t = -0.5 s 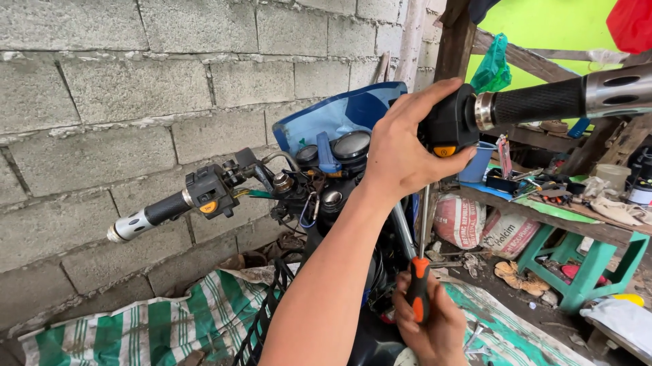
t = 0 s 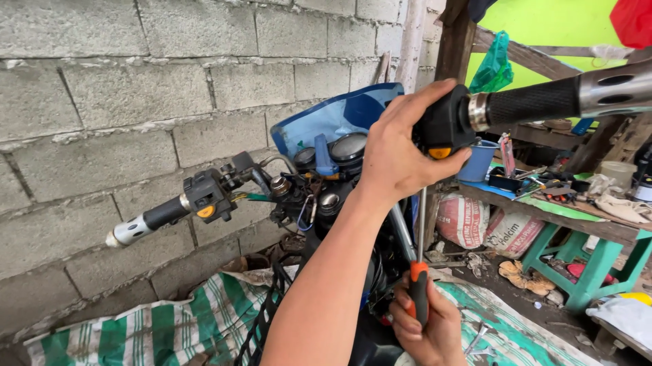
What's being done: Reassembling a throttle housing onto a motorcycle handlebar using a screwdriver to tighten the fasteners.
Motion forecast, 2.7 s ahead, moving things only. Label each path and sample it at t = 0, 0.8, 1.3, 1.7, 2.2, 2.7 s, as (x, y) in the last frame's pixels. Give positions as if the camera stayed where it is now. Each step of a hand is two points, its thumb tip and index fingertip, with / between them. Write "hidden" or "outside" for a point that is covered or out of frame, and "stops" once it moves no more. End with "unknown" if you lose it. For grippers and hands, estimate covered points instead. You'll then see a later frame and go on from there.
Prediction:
right hand: (431, 284)/(405, 278) (425, 285)/(426, 271) (422, 284)/(423, 270) (415, 282)/(397, 275) (433, 283)/(399, 272) (416, 281)/(389, 276)

